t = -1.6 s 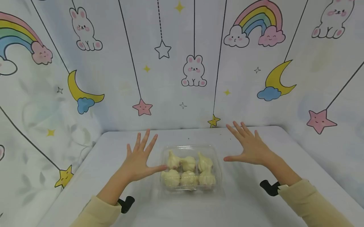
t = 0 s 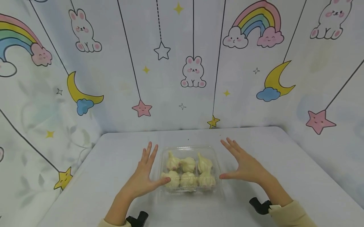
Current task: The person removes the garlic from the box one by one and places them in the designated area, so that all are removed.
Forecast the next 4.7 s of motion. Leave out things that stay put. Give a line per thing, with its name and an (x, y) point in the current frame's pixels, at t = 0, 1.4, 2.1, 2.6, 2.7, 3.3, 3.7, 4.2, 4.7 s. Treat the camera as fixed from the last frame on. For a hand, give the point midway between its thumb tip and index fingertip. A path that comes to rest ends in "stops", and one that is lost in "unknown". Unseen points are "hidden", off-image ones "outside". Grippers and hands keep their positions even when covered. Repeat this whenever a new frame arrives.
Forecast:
clear plastic box lid: (188, 169) (188, 169) (188, 169) (188, 168) (188, 168) (188, 167) (188, 165) (188, 163) (189, 161)
left hand: (164, 162) (170, 171) (171, 174) (171, 173) (171, 173) (170, 173) (169, 172) (168, 171) (166, 174)

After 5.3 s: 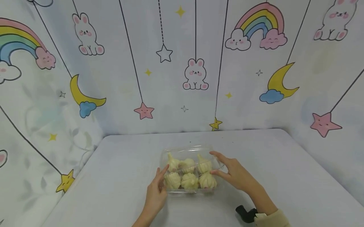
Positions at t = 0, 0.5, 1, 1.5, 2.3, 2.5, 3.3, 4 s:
clear plastic box lid: (190, 163) (189, 161) (188, 158) (188, 145) (189, 132) (189, 130) (189, 129) (189, 138)
left hand: (167, 177) (166, 177) (159, 173) (164, 177) (173, 174) stops
right hand: (212, 163) (211, 160) (212, 156) (214, 142) (217, 130) (217, 129) (213, 133) (212, 140)

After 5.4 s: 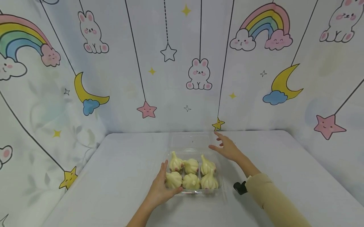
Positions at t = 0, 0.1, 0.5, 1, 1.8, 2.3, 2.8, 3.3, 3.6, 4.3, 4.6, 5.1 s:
right hand: (214, 139) (213, 140) (209, 145) (202, 150) (189, 154) (183, 155) (180, 155) (174, 157) (173, 158) stops

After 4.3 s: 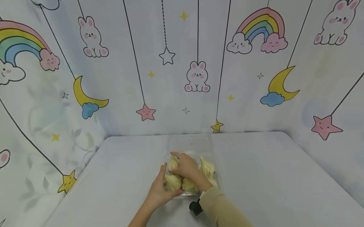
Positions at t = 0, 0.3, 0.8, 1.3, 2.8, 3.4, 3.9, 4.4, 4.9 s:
garlic bulb: (174, 164) (174, 164) (174, 163) (175, 162) (181, 156) (191, 156) (202, 155) (210, 155) (220, 152)
right hand: (171, 163) (171, 162) (171, 163) (171, 160) (179, 154) (190, 154) (201, 153) (210, 153) (220, 150)

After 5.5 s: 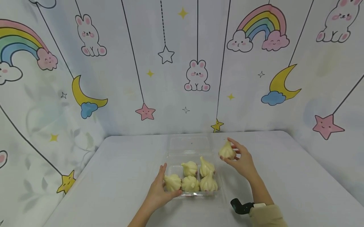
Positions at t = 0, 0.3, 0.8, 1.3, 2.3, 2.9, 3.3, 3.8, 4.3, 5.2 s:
garlic bulb: (227, 152) (229, 154) (231, 156) (233, 159) stops
right hand: (227, 149) (231, 152) (233, 154) (235, 156) (236, 155) (235, 150) (231, 149) (225, 150) (216, 153) (203, 160)

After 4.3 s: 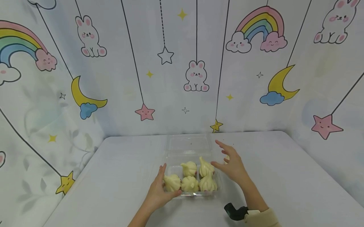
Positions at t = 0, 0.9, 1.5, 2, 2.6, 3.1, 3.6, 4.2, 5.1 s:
right hand: (215, 153) (203, 159) (194, 164) (190, 166) (186, 170) (184, 170) (182, 168) (183, 165) (181, 165)

